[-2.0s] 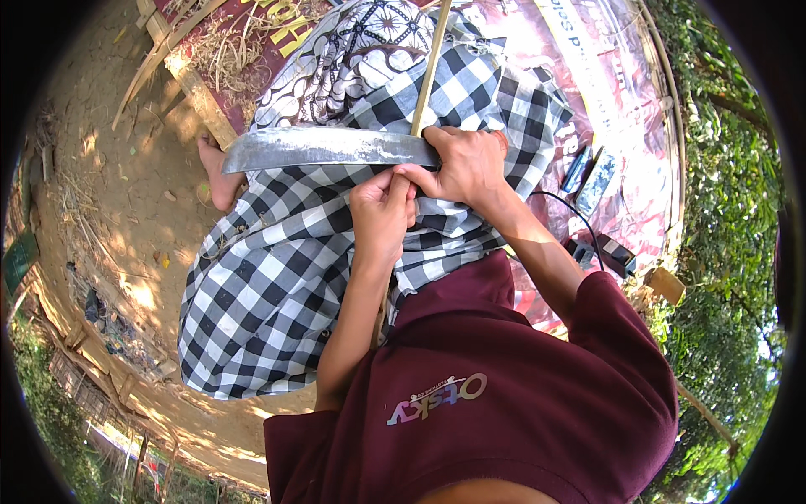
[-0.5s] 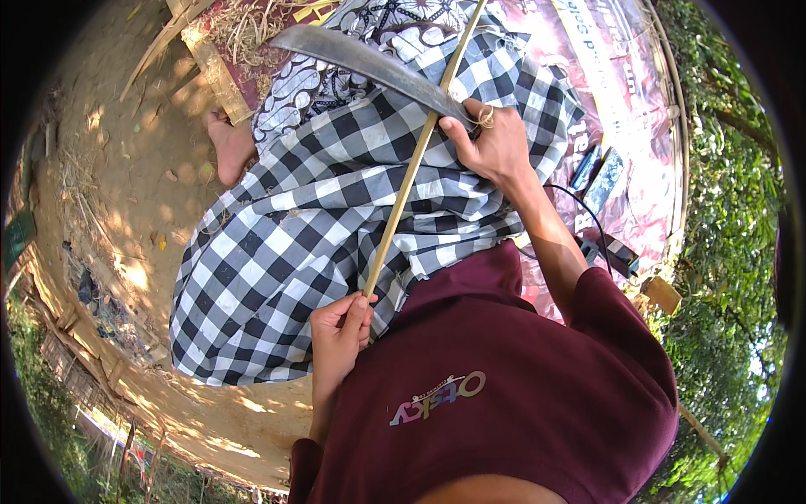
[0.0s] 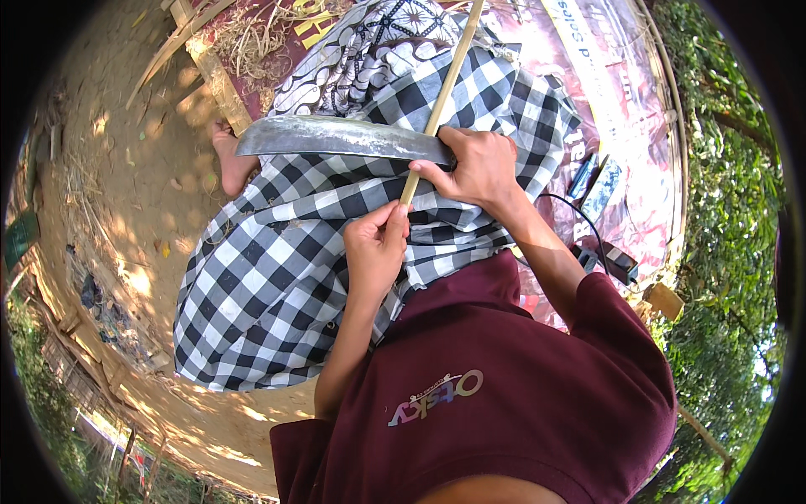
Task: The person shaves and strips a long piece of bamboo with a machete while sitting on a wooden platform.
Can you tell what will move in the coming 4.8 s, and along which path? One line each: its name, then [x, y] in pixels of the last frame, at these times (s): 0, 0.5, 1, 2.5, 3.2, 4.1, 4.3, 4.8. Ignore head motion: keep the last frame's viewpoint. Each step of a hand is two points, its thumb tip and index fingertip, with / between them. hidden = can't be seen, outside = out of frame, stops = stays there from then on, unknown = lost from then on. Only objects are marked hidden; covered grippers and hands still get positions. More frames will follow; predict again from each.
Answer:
steel machete: [361, 139] [368, 126] [368, 117] [365, 146] [357, 147] [355, 147] [375, 99] [370, 102]
long thin bamboo strip: [417, 170] [415, 169] [412, 179] [428, 128] [399, 182] [402, 184] [411, 168] [405, 181]
left hand: [403, 208]/[413, 208] [403, 199]/[411, 199] [382, 260]/[389, 255] [414, 168]/[420, 195] [396, 204]/[389, 218] [392, 227]/[387, 243] [385, 261]/[379, 275] [370, 298]/[364, 317]
right hand: [410, 165]/[454, 154] [416, 151]/[456, 145] [416, 152]/[457, 144] [408, 167]/[451, 155] [398, 170]/[448, 157] [405, 167]/[444, 152] [419, 141]/[455, 134] [421, 139]/[457, 139]

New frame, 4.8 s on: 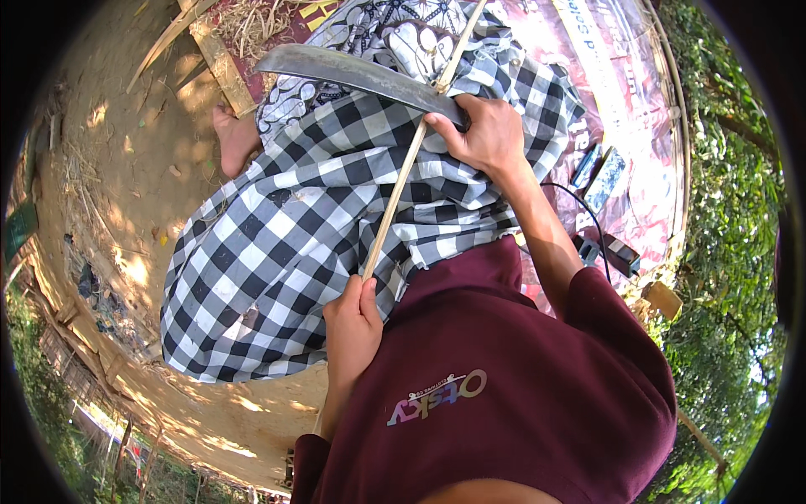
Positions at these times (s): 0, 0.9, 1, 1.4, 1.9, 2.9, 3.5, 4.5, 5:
steel machete: [375, 79] [377, 166] outside [369, 77] [407, 22] [370, 141] [371, 105] [371, 123] [368, 129]
long thin bamboo strip: [409, 160] [417, 125] [416, 131] [398, 119] [401, 99] [423, 98] [400, 133] [432, 105] [428, 109]
left hand: [371, 280]/[365, 299] [386, 261]/[392, 247] [382, 279]/[389, 266] [374, 244]/[372, 229] [369, 253]/[376, 244] [374, 243]/[392, 242] [394, 183]/[398, 167] [416, 138]/[414, 160] [411, 142]/[410, 165]
right hand: [427, 117]/[463, 120] [422, 148]/[470, 121] [486, 41]/[518, 61] [431, 111]/[486, 100] [463, 71]/[500, 75] [427, 134]/[478, 102] [424, 127]/[473, 111] [418, 148]/[464, 134] [414, 151]/[456, 132]

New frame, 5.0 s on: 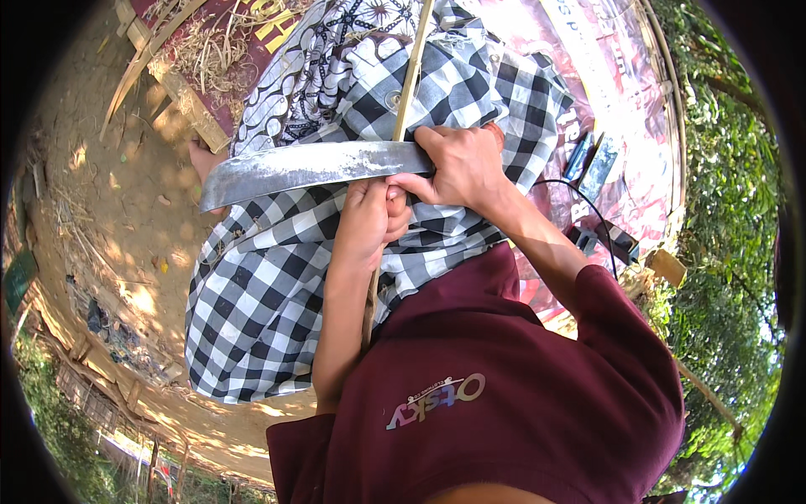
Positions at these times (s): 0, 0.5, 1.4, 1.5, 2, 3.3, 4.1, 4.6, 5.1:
steel machete: [340, 161] [341, 139] [441, 44] [448, 42] [347, 124] [335, 188] [348, 145] [340, 156] [413, 42]
long thin bamboo strip: [399, 131] [385, 178] [388, 189] [386, 187] [403, 170] [395, 153] [404, 179] [393, 193] [413, 165]
left hand: [386, 169]/[387, 196] [369, 196]/[379, 235] [349, 316]/[353, 347] [351, 308]/[354, 340] [389, 162]/[395, 206] [376, 190]/[389, 235] [394, 189]/[404, 219] [382, 235]/[392, 263] [387, 268]/[395, 293]
right hand: [390, 179]/[432, 151] [395, 160]/[439, 141] [447, 72]/[463, 94] [462, 67]/[466, 100] [414, 164]/[447, 152] [382, 203]/[425, 168] [401, 166]/[442, 144] [397, 166]/[438, 147] [441, 91]/[463, 102]

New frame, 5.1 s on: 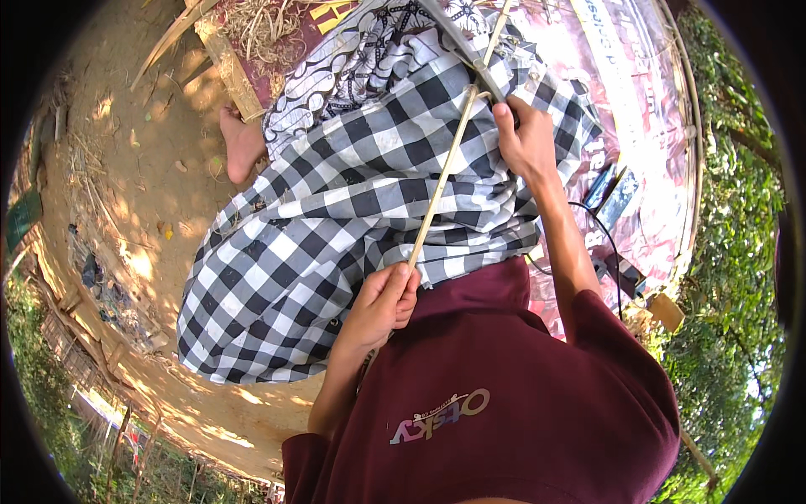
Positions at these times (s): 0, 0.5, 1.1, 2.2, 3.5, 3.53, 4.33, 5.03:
steel machete: [466, 50] [604, 75] [385, 136] [377, 157] [379, 143] [369, 171] [388, 157] [387, 135]
long thin bamboo strip: [448, 166] [433, 168] [428, 174] [417, 193] [427, 178] [441, 140] [446, 136] [430, 173]
left hand: [407, 263]/[410, 289] [413, 206]/[420, 233] [421, 188]/[420, 217] [408, 237]/[401, 250] [413, 236]/[405, 250] [414, 234]/[405, 248] [420, 191]/[425, 222] [408, 244]/[407, 263]
right hand: [486, 100]/[502, 116] [589, 108]/[586, 142] [436, 178]/[477, 164] [428, 189]/[466, 172] [444, 173]/[491, 155] [434, 191]/[483, 166] [442, 183]/[480, 159] [436, 171]/[478, 156]

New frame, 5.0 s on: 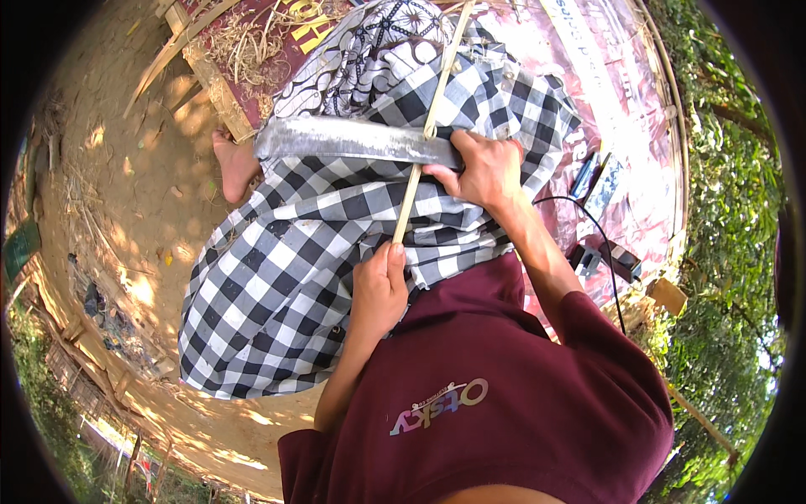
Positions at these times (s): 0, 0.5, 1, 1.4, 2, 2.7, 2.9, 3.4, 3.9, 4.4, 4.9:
steel machete: [371, 141] [367, 136] [384, 185] [360, 153] [372, 191] [389, 144] [443, 65] [427, 75] [378, 166] [375, 163] [371, 165]
long thin bamboo strip: [416, 174] [407, 176] [422, 149] [421, 125] [433, 135] [452, 123] [442, 135] [423, 132] [403, 134] [434, 141] [435, 142]
left hand: [400, 244]/[401, 263] [381, 292]/[382, 313] [391, 283]/[391, 299] [390, 267]/[392, 286] [400, 264]/[397, 282] [406, 267]/[401, 286] [401, 281]/[397, 300] [380, 279]/[375, 296] [375, 246]/[370, 264] [403, 202]/[418, 218] [418, 176]/[423, 201]
right hand: [422, 171]/[461, 154] [421, 166]/[454, 149] [432, 193]/[472, 158] [417, 173]/[460, 146] [425, 201]/[470, 162] [454, 177]/[494, 156] [491, 112]/[524, 119] [477, 122]/[516, 118] [435, 190]/[475, 162] [426, 184]/[454, 157] [421, 186]/[454, 163]

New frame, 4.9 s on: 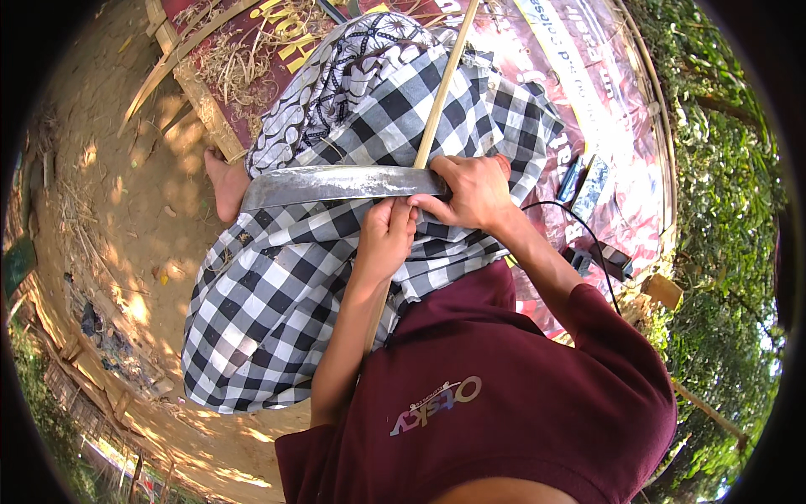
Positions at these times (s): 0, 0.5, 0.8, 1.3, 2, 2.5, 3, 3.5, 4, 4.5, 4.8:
steel machete: [361, 183] [363, 180] [358, 185] [358, 188] [356, 206] [354, 199] [352, 209] [351, 204] [357, 191] [341, 244] [357, 90]
long thin bamboo strip: [422, 157] [422, 158] [417, 162] [410, 163] [399, 175] [398, 171] [396, 179] [395, 177] [399, 166] [390, 180] [385, 155]
left hand: [407, 192]/[413, 216] [408, 188]/[413, 215] [403, 199]/[412, 223] [384, 245]/[392, 271] [376, 248]/[377, 269] [387, 209]/[389, 220] [385, 229]/[390, 239] [379, 253]/[383, 272] [378, 274]/[382, 292] [375, 262]/[378, 280] [368, 264]/[371, 288]
right hand: [410, 201]/[441, 177] [411, 204]/[447, 186] [406, 203]/[445, 185] [406, 208]/[441, 184] [404, 219]/[436, 190] [400, 214]/[434, 188] [396, 222]/[430, 193] [398, 220]/[432, 191] [403, 207]/[437, 182] [396, 251]/[434, 212] [416, 142]/[462, 133]

